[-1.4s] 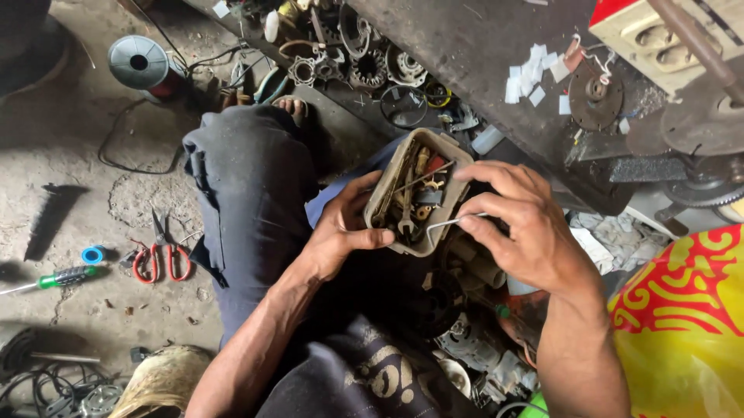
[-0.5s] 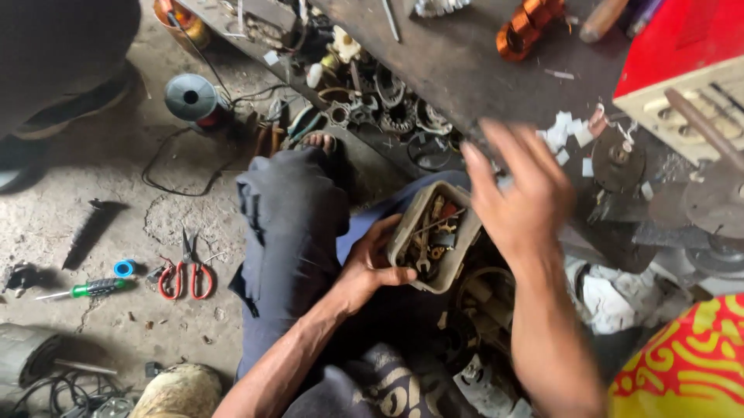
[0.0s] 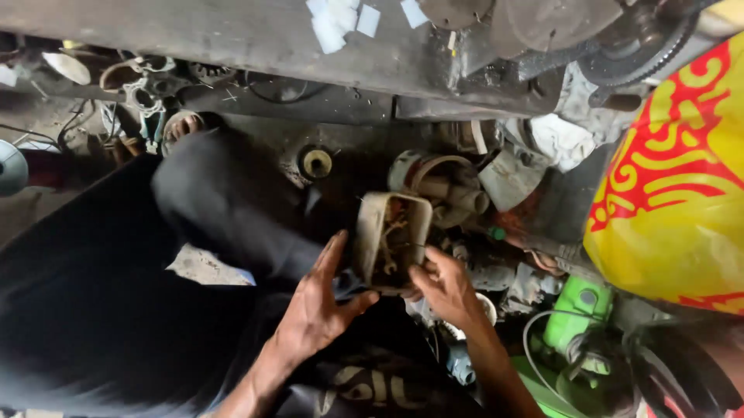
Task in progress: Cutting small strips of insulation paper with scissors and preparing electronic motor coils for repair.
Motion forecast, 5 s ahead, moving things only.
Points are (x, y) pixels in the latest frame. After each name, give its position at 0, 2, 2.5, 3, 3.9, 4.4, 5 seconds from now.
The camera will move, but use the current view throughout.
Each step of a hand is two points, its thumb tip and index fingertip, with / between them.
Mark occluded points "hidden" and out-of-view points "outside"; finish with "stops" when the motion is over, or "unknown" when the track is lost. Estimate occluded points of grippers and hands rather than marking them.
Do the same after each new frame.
flat metal blade: hidden hidden hidden hidden (323, 132) (359, 152) (338, 208)

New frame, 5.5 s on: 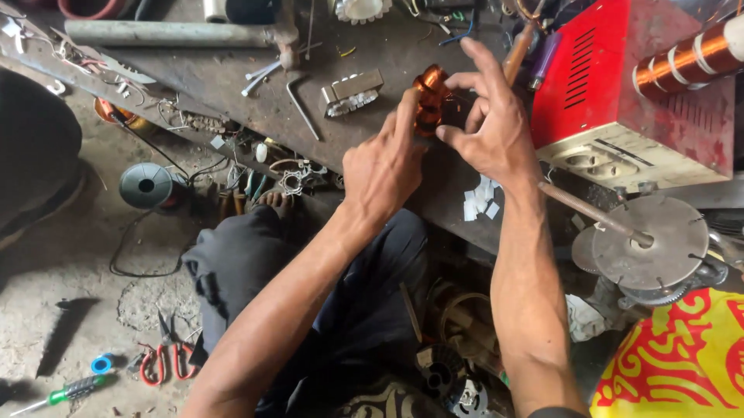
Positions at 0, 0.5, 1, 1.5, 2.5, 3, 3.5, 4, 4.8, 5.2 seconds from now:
copper wire coil: (427, 114) (429, 117) (441, 93) (431, 134) (409, 145) (411, 163) (409, 168) (412, 170) (409, 173) (405, 168)
copper wire coil: (430, 98) hidden hidden hidden (420, 134) stops
copper wire coil: (434, 80) hidden hidden hidden (449, 127) stops
left hand: (420, 151)/(413, 94) (411, 144)/(404, 84) (434, 179)/(419, 138) (409, 149)/(417, 116) (406, 134)/(414, 117) (400, 172)/(416, 120) (413, 184)/(422, 162) (412, 187)/(410, 178) (424, 186)/(418, 172) (431, 195)/(413, 162)
right hand: (438, 133)/(469, 43) (438, 145)/(436, 79) (436, 111)/(439, 61) (428, 149)/(426, 98) (465, 143)/(457, 134) (432, 161)/(428, 156) (426, 158)/(431, 156) (419, 173)/(438, 155) (422, 159)/(422, 158) (414, 196)/(416, 183)

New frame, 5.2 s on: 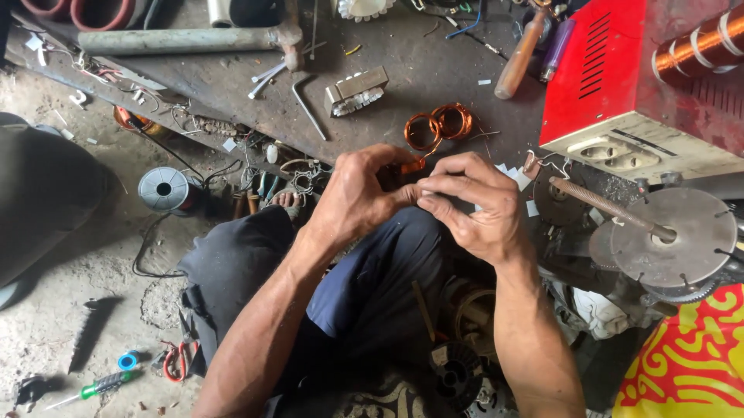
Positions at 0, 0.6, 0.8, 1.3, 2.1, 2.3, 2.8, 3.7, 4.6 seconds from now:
orange-handled scissors: (177, 359) (177, 359) (177, 359) (177, 359) (177, 359) (177, 359) (177, 359) (177, 359) (178, 338)
copper wire coil: (409, 167) (435, 171) (432, 171) (421, 169) (422, 149) (442, 138) (435, 145) (419, 157) (419, 157)
left hand: (435, 195)/(418, 161) (450, 198)/(433, 168) (453, 198)/(425, 171) (445, 203)/(427, 165) (451, 194)/(442, 151) (471, 183)/(453, 151) (433, 170)/(425, 119) (163, 286)/(165, 278) (148, 345)/(168, 324)
right hand: (418, 196)/(419, 183) (500, 284)/(511, 257) (503, 355)/(493, 338) (472, 301)/(472, 296) (374, 307)/(370, 299) (394, 311)/(390, 304) (389, 314)/(386, 304) (410, 310)/(406, 304) (345, 304)/(340, 290)

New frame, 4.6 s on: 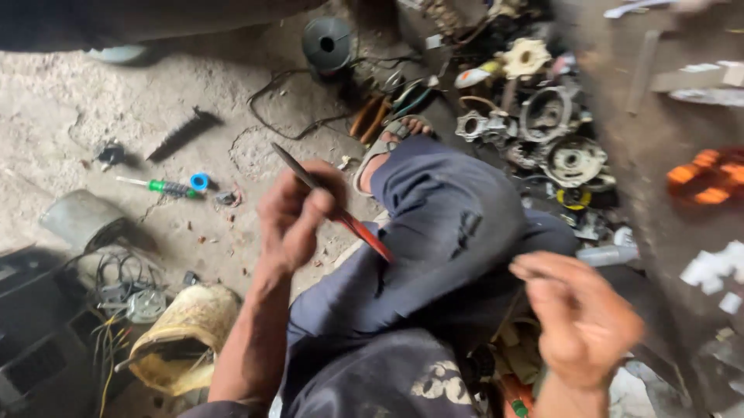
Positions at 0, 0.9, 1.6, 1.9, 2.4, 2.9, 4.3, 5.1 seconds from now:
orange-handled scissors: (331, 206) (587, 343) (570, 330) (565, 327) (556, 325) (557, 326) (567, 308) (268, 220)
left hand: (328, 199)/(338, 188) (517, 309)/(504, 298) (506, 305)/(499, 297) (505, 304)/(497, 296) (510, 306)/(499, 300) (507, 309)/(497, 300) (505, 293)/(506, 289) (274, 184)/(273, 204)
right hand: (528, 281)/(526, 264) (550, 354)/(614, 341) (597, 344)/(620, 342) (617, 343)/(618, 335) (607, 341)/(604, 333) (541, 329)/(599, 336) (573, 324)/(602, 316) (540, 324)/(542, 316)

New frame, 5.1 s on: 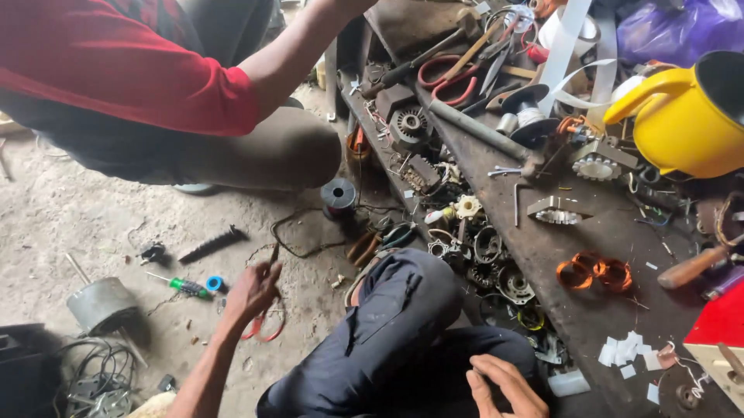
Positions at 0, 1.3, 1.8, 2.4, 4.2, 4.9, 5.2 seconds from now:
orange-handled scissors: (267, 296) hidden (265, 312) stops
left hand: (280, 268)/(274, 287) (557, 258)/(545, 262) (559, 259)/(561, 257) (561, 279)/(572, 274) (573, 261)/(575, 263) (584, 269)/(575, 278) (585, 271)/(578, 281)
right hand: (471, 369)/(472, 362) (529, 370)/(526, 364) (568, 266)/(599, 270) (569, 286)/(585, 274) (614, 285)/(617, 285) (592, 330)/(597, 319) (616, 281)/(628, 259)

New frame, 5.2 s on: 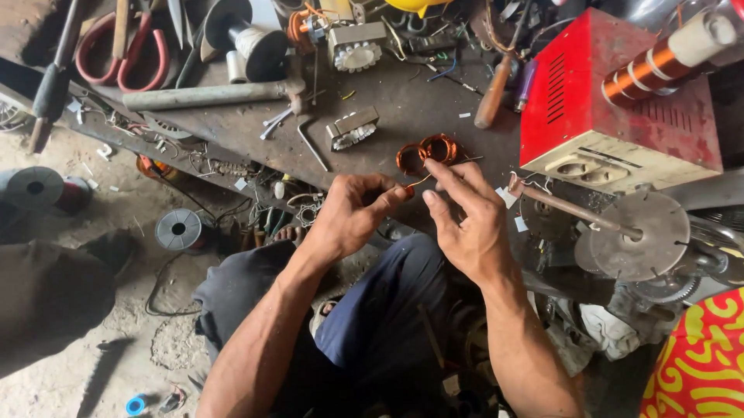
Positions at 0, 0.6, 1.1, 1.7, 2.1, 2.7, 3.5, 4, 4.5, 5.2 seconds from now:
copper wire coil: (402, 192) (409, 212) (418, 212) (402, 198) (392, 189) (392, 199) (391, 200) (385, 203) (385, 187) (376, 186)
left hand: (403, 191)/(406, 202) (413, 217)/(412, 224) (408, 217)/(412, 225) (400, 193)/(390, 184) (392, 197)/(374, 173) (394, 215)/(379, 175) (390, 202)/(362, 200) (379, 204)/(349, 203) (374, 192)/(334, 196) (366, 187)/(327, 194)
right hand: (429, 188)/(424, 161) (424, 195)/(421, 195) (427, 178)/(422, 184) (422, 224)/(426, 227) (478, 132)/(478, 130) (406, 192)/(395, 184) (366, 225)/(385, 181) (386, 208)/(379, 185) (357, 220)/(379, 193) (354, 211)/(361, 205)

